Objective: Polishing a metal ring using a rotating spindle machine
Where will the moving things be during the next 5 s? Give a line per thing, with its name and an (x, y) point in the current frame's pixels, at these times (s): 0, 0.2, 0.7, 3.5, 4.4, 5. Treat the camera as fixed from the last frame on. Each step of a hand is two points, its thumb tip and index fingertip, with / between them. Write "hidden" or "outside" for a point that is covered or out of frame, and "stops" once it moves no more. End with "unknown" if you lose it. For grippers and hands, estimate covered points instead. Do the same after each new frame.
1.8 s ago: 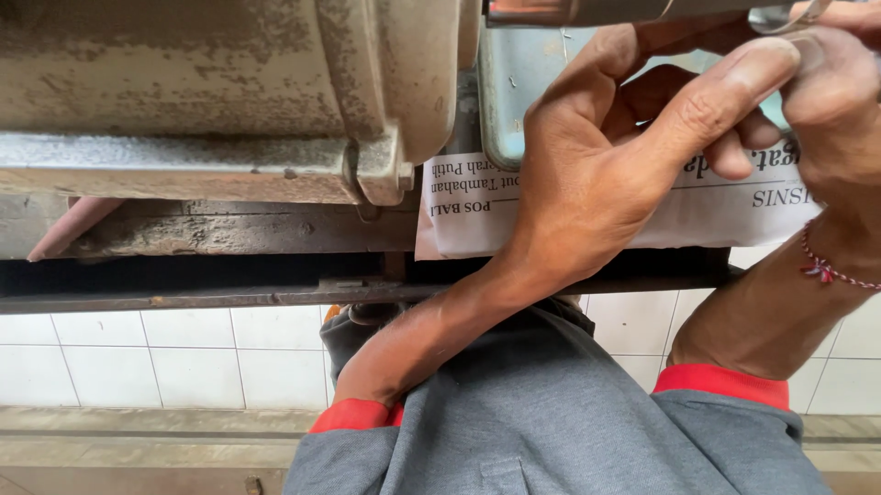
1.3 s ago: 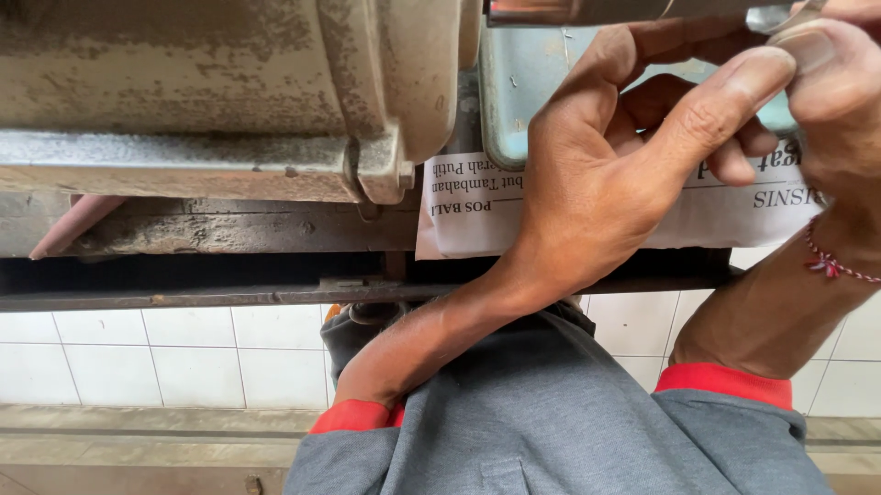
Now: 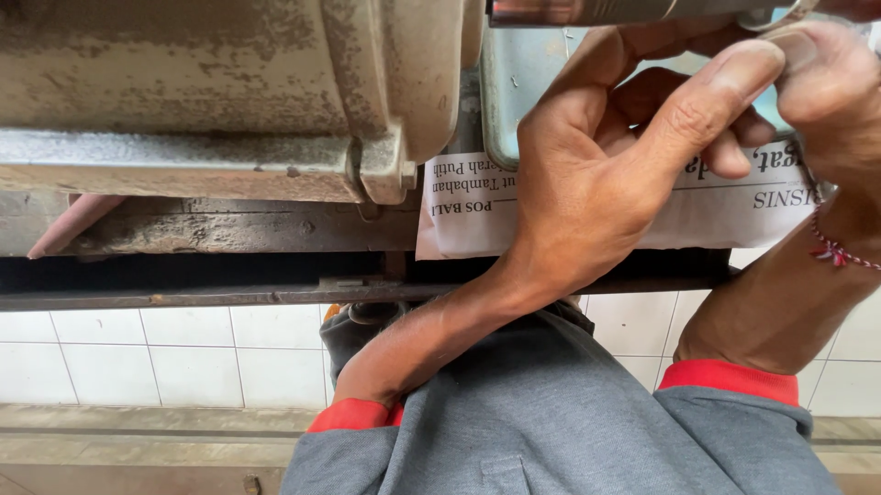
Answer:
silver metal ring: (778, 12) (777, 12) (777, 10) (865, 91) (848, 18) (835, 13)
left hand: (749, 70)/(748, 28) (752, 66)/(749, 28) (755, 64)/(752, 24) (813, 94)/(840, 82) (789, 89)/(803, 30) (788, 68)/(799, 22)
right hand: (743, 103)/(741, 148) (747, 105)/(738, 140) (746, 94)/(726, 136) (824, 103)/(849, 54) (801, 25)/(671, 61) unknown

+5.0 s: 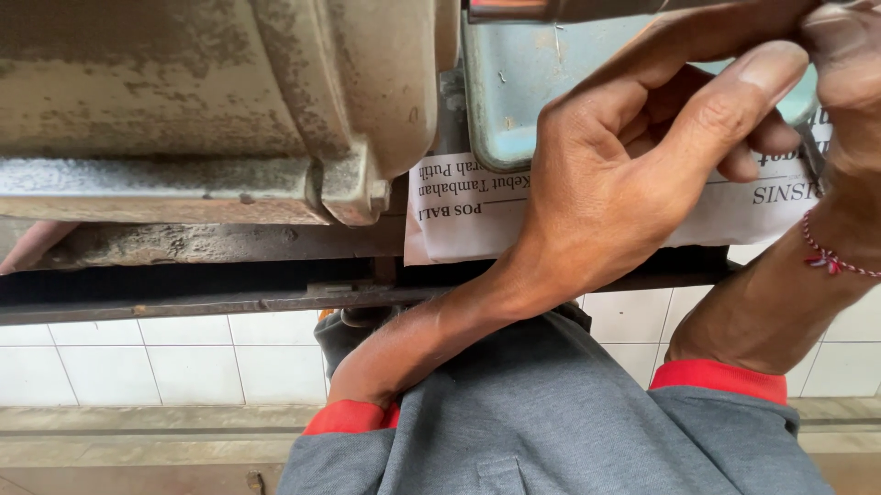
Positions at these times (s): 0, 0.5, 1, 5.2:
silver metal ring: (828, 6) (818, 2) (806, 1) hidden
left hand: (777, 68)/(790, 16) (762, 75)/(778, 14) (760, 71)/(778, 11) (806, 67)/(834, 19)

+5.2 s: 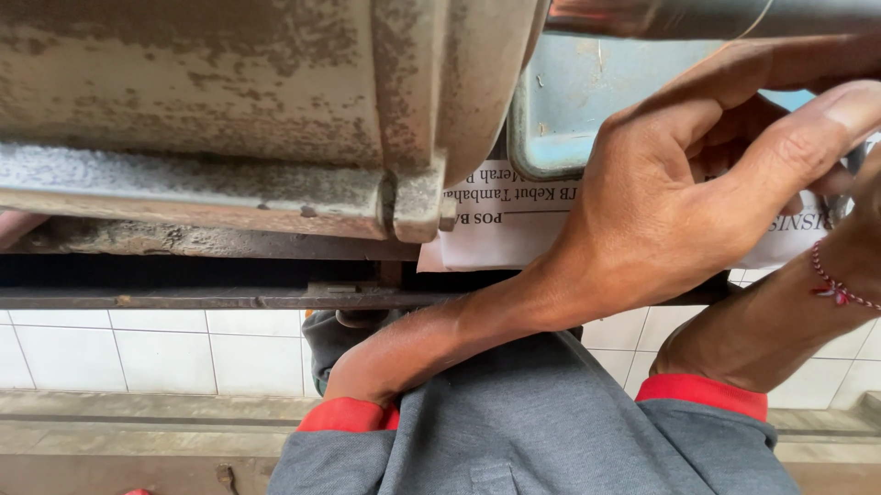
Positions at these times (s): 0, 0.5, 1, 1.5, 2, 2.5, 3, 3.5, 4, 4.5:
silver metal ring: hidden hidden (861, 42) (859, 43) (860, 44) outside (880, 34) (875, 30) stops
left hand: (852, 103)/(875, 57) (846, 120)/(871, 56) (809, 112)/(830, 50) (810, 116)/(832, 61) (809, 111)/(838, 61) (807, 109)/(838, 57) (799, 101)/(831, 47) (793, 98)/(822, 51) (788, 99)/(813, 49) (790, 101)/(822, 57)

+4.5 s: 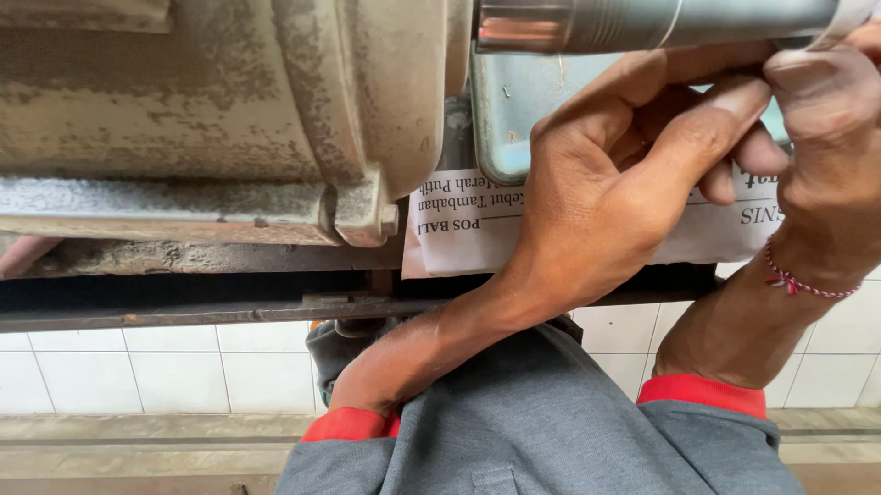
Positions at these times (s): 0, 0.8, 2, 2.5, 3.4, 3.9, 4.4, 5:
silver metal ring: (829, 28) (823, 11) (880, 7) outside (848, 13) (835, 11) (824, 15) (814, 27)
left hand: (746, 98)/(775, 55) (745, 97)/(774, 54) (765, 115)/(796, 55) (764, 118)/(798, 49) (762, 101)/(773, 73) (762, 93)/(770, 54) (767, 93)/(773, 59) (762, 104)/(778, 73)
right hand: (808, 52)/(800, 72) (800, 42)/(838, 3) (857, 66)/(829, 44) (871, 62)/(863, 26) (818, 3)/(721, 40) (798, 32)/(752, 45) (789, 27)/(760, 65) (790, 62)/(746, 67)

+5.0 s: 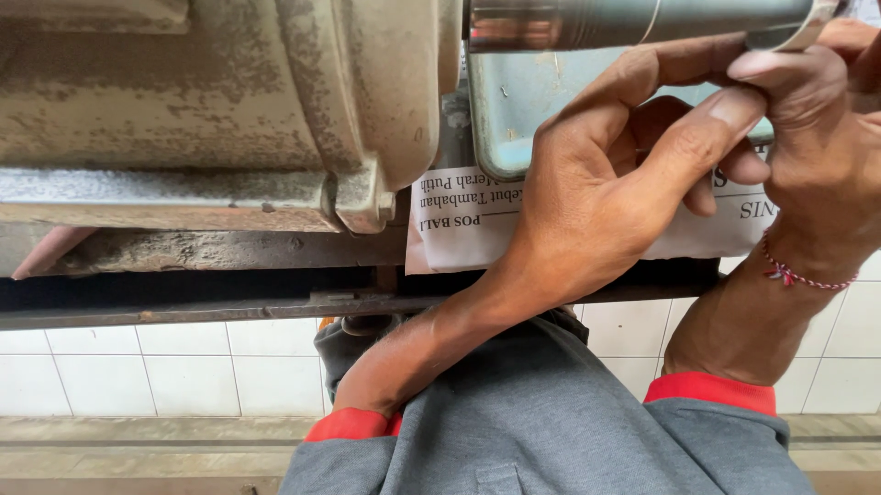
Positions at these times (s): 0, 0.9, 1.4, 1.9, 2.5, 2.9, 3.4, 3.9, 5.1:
silver metal ring: (796, 26) (798, 33) (786, 29) (778, 31) (783, 29) (804, 29) (805, 28) (803, 34) (876, 72)
left hand: (742, 101)/(758, 71) (743, 116)/(759, 69) (741, 117)/(753, 67) (733, 115)/(747, 64) (732, 112)/(748, 64) (738, 121)/(751, 57) (746, 122)/(755, 59) (751, 119)/(764, 67) (754, 144)/(788, 97)
right hand: (778, 60)/(736, 66) (788, 43)/(785, 107) (776, 36)/(765, 117) (775, 43)/(785, 37) (741, 40)/(695, 97) (764, 49)/(785, 67) (758, 36)/(758, 79) (765, 54)/(791, 72) (841, 109)/(860, 57)

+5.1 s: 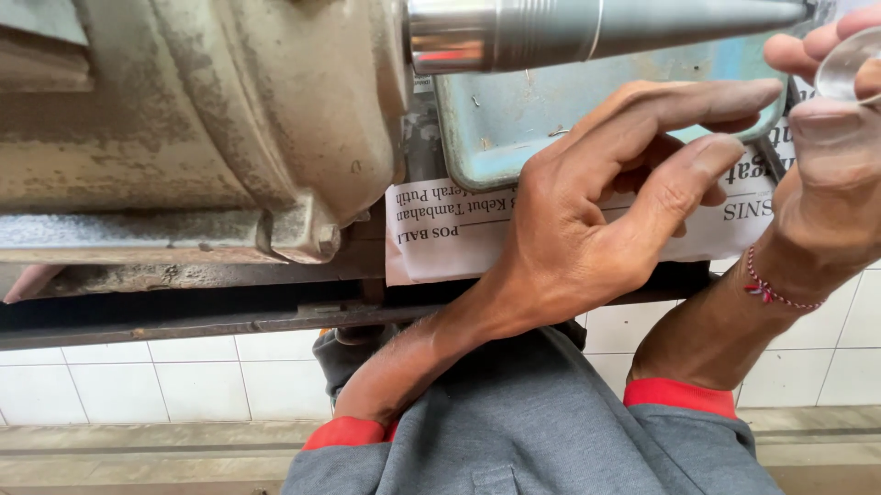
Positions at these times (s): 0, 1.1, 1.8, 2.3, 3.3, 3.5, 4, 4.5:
silver metal ring: (854, 69) (855, 77) (845, 27) (810, 24) (787, 29) (787, 28) (790, 28) (775, 32)
left hand: (720, 153)/(753, 102) (718, 153)/(747, 94) (712, 154)/(748, 98) (699, 157)/(729, 119) (699, 160)/(727, 140) (702, 160)/(727, 140) (697, 157)/(722, 129) (673, 122)/(683, 55)
right hand: (819, 108)/(837, 54) (852, 113)/(782, 81) (816, 52)/(761, 71) (774, 61)/(749, 87) (763, 65)/(739, 93) (761, 50)/(739, 96) (759, 55)/(737, 94) (758, 60)/(766, 73)

